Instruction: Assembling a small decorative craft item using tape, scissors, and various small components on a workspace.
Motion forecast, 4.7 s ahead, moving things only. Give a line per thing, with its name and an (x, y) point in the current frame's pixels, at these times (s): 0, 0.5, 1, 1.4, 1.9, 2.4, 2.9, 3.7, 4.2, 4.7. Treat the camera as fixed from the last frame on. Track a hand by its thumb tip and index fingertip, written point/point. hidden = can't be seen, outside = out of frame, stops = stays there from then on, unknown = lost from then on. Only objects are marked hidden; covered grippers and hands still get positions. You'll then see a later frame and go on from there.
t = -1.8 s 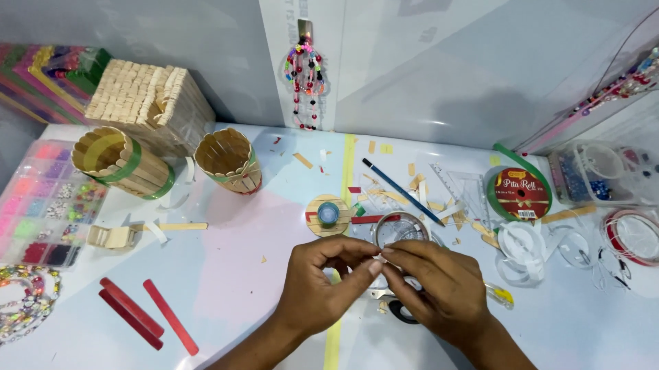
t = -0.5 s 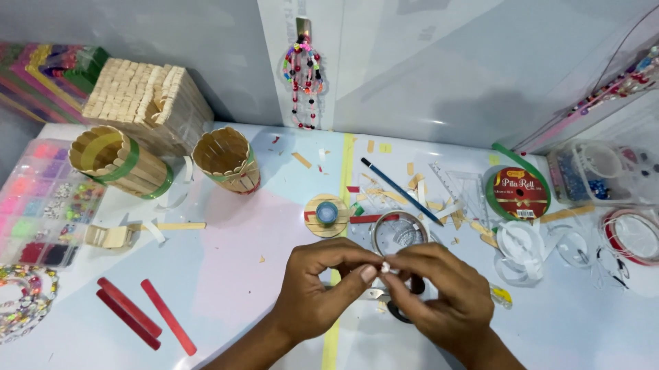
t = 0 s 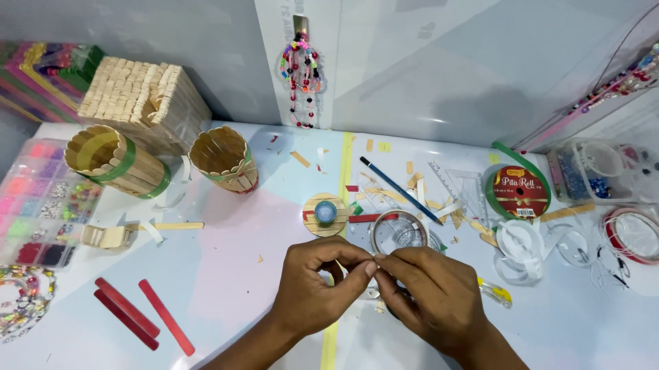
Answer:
yellow utility knife: (488, 289) (488, 289) (488, 289) (488, 289) (428, 256) (428, 251) (401, 265) (402, 273) (404, 272) (405, 280)
tiny red ribbon piece with white backing: (375, 261) (374, 259) (367, 242) (364, 240) (354, 234) (355, 236) (365, 244) (367, 250) (365, 246) (364, 245)
left hand: (374, 265)/(374, 269) (372, 261)/(377, 266) (360, 244)/(365, 243) (360, 244)/(363, 241) (349, 238)/(353, 237) (350, 240)/(355, 241) (360, 245)/(365, 243) stops
right hand: (376, 271)/(381, 260) (377, 273)/(377, 256) (376, 270)/(374, 249) (373, 272)/(370, 257) (444, 257)/(434, 254) (434, 256)/(434, 259) (386, 263)/(382, 248) (382, 271)/(377, 257) (383, 268)/(380, 255) (381, 279)/(376, 269)

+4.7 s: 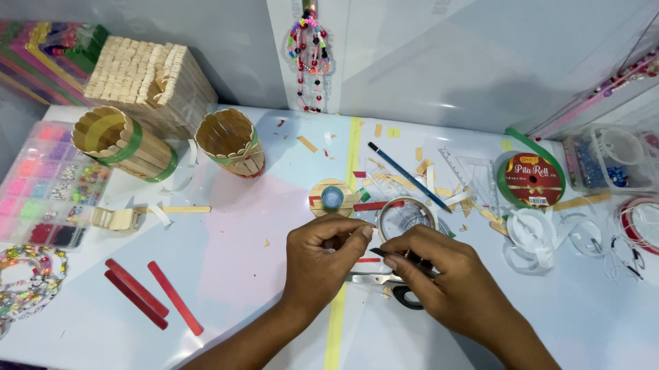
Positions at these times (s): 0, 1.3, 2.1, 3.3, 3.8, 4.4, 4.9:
round wooden lid with blue knob: (332, 198) (332, 198) (332, 198) (326, 202) (332, 198) (362, 224) (370, 222)
yellow utility knife: (414, 263) (502, 309) hidden (465, 318) (465, 318) (465, 318) hidden
tiny red ribbon piece with white backing: (372, 229) (367, 222) (382, 240) (417, 210) (409, 217) (387, 237) (391, 232)
left hand: (368, 230)/(373, 228) (361, 222)/(366, 226) (378, 239)/(382, 246) (330, 211)/(322, 172) (336, 212)/(332, 183) (362, 243)/(375, 206) (362, 239)/(364, 179)
right hand: (389, 264)/(383, 253) (467, 264)/(453, 264) (389, 251)/(386, 235) (426, 214)/(421, 210) (414, 219)/(412, 216) (390, 239)/(387, 233) (397, 233)/(394, 226)

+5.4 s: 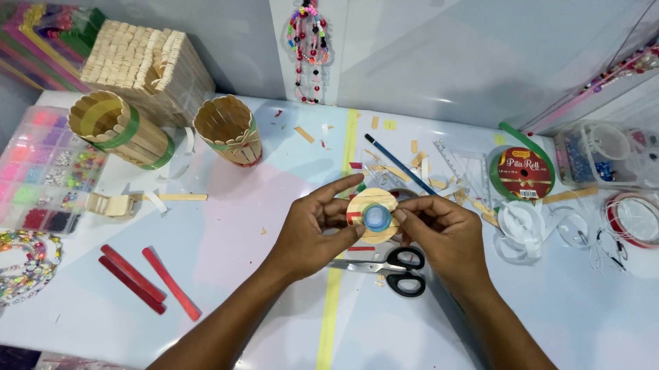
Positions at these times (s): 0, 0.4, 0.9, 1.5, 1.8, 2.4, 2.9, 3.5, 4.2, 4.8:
round wooden lid with blue knob: (373, 215) (376, 214) (370, 202) (366, 198) (366, 199) (359, 199) (359, 202) (365, 201) (361, 202) (366, 208)
tiny red ribbon piece with white backing: (393, 213) (396, 211) (398, 208) (378, 217) (376, 219) (372, 219) (372, 222) (370, 224) (371, 224) (372, 231)
left hand: (361, 231)/(362, 176) (351, 217)/(357, 179) (367, 225)/(358, 178) (371, 221)/(355, 176) (372, 223)/(357, 177) (370, 221)/(357, 178) (368, 225)/(356, 179) (370, 229)/(360, 182) (370, 227)/(360, 185) (366, 231)/(368, 191)
right hand: (398, 215)/(395, 210) (400, 213)/(399, 208) (404, 207)/(401, 202) (384, 215)/(383, 212) (383, 217)/(384, 215) (388, 216)/(382, 212) (379, 229)/(375, 216) (374, 228)/(369, 215) (390, 226)/(386, 219) (380, 230)/(379, 230)

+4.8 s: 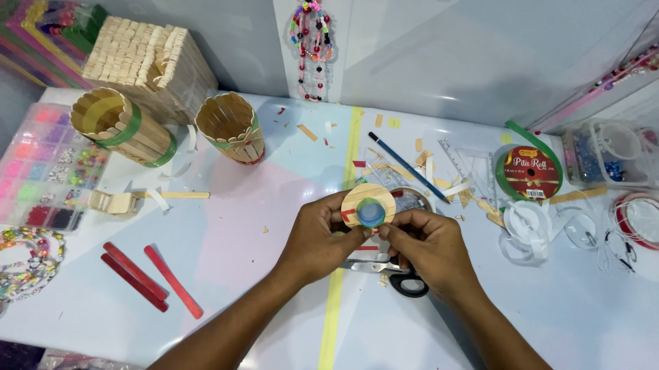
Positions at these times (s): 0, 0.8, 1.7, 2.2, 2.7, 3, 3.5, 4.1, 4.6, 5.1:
round wooden lid with blue knob: (369, 209) (371, 209) (343, 198) (340, 209) (346, 215) stops
tiny red ribbon piece with white backing: (375, 231) (376, 230) (354, 229) (342, 229) (347, 233) stops
short thin red ribbon strip: (367, 248) (367, 248) (359, 253) (388, 228) (391, 221) (387, 223) (379, 236) (366, 217) (354, 207) (348, 204)
left hand: (369, 231)/(371, 190) (365, 231)/(371, 185) (344, 220)/(353, 187) (333, 228)/(330, 182) (330, 228)/(328, 191) (326, 219)/(328, 189) (365, 232)/(375, 224) (360, 230)/(364, 226) (357, 220)/(355, 222) (354, 216)/(348, 215)
right hand: (383, 230)/(382, 230) (382, 232)/(383, 234) (369, 254)/(368, 253) (402, 235)/(395, 232) (407, 217)/(397, 212) (402, 220)/(398, 214) (390, 220)/(380, 218) (428, 218)/(416, 205) (439, 235)/(427, 228) (440, 234)/(430, 230)

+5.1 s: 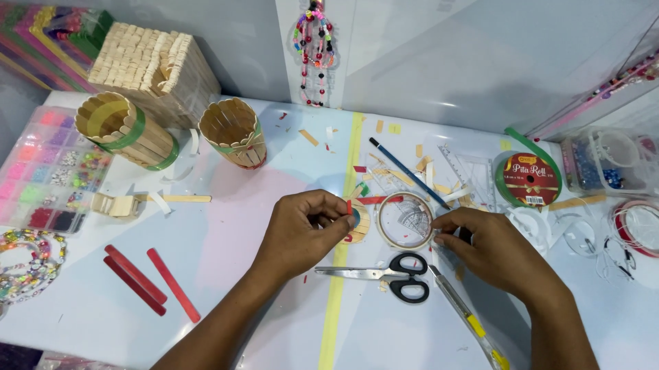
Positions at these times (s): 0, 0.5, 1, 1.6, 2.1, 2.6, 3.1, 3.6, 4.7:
black-handled scissors: (382, 273) (382, 273) (382, 273) (365, 280) (326, 257) (258, 253) (317, 238) (315, 231) (403, 200)
short thin red ribbon strip: (349, 208) (353, 213) (334, 210) (334, 187) (324, 178) (350, 203) (341, 193) (348, 202) (352, 259)
left hand: (354, 220)/(349, 219) (356, 225)/(354, 222) (351, 214)/(337, 215) (329, 192)/(335, 175) (318, 183)/(320, 169) (346, 205)/(353, 194) (336, 198)/(342, 180) (347, 207)/(350, 191) (382, 254)/(352, 265)
right hand: (440, 238)/(430, 234) (439, 238)/(430, 234) (439, 257)/(443, 259) (399, 288)/(391, 276) (409, 263)/(394, 236) (338, 271)/(335, 238) (348, 264)/(362, 227) (345, 265)/(363, 227) (416, 226)/(428, 182)

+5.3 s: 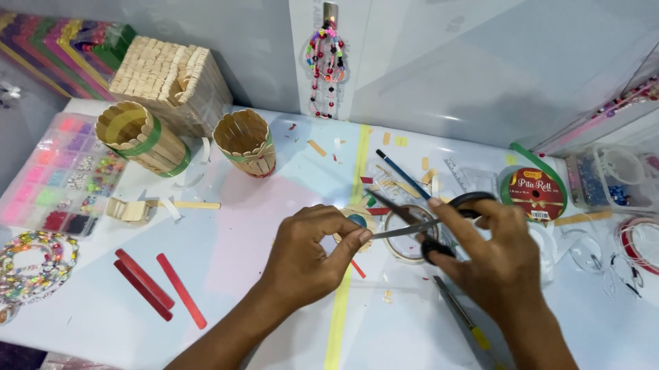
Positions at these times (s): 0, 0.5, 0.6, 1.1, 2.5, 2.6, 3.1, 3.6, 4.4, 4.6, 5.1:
black-handled scissors: (425, 226) (476, 192) (468, 192) (462, 192) (454, 193) (454, 193) (458, 192) (452, 194) (406, 238) (419, 233) (393, 255)
short thin red ribbon strip: (358, 269) hidden hidden hidden (360, 273) (360, 278) (349, 241) (335, 194) (351, 206) (352, 207) (356, 212)
left hand: (368, 233)/(363, 242) (389, 293)/(402, 292) (386, 279)/(376, 281) (372, 309)/(407, 309) (339, 268)/(326, 279) (352, 272)/(328, 279) (341, 280)/(333, 288) (332, 200)/(331, 180) (352, 215)/(352, 189) stops
right hand: (431, 246)/(437, 205) (468, 211)/(498, 168) (467, 215)/(490, 171) (455, 215)/(484, 171) (450, 217)/(473, 174) (451, 217)/(475, 174) (458, 217)/(479, 173) (446, 220)/(470, 175) (389, 272)/(391, 225) (401, 261)/(401, 223) (380, 282)/(374, 250)

